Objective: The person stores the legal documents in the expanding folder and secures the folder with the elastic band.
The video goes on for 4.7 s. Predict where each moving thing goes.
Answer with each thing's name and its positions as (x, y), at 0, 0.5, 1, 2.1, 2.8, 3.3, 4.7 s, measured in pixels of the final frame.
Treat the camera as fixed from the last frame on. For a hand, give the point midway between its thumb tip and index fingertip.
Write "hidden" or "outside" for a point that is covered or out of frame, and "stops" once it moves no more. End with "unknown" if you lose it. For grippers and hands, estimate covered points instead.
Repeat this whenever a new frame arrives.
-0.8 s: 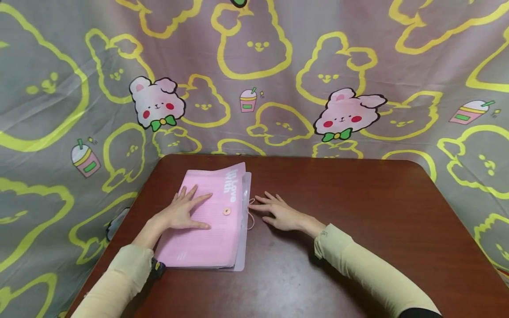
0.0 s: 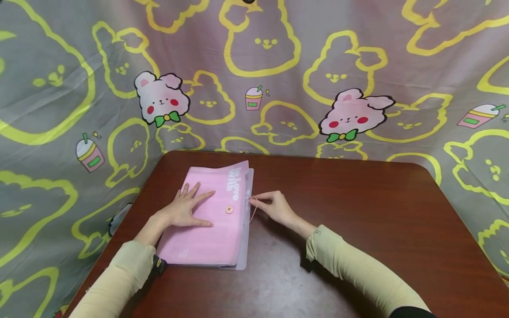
thin elastic cord loop: (254, 209) (252, 213) (262, 212) (244, 208) (238, 207) (234, 209) (240, 210)
right hand: (250, 202) (247, 199) (271, 208) (236, 209) (232, 213) (228, 217) (243, 212)

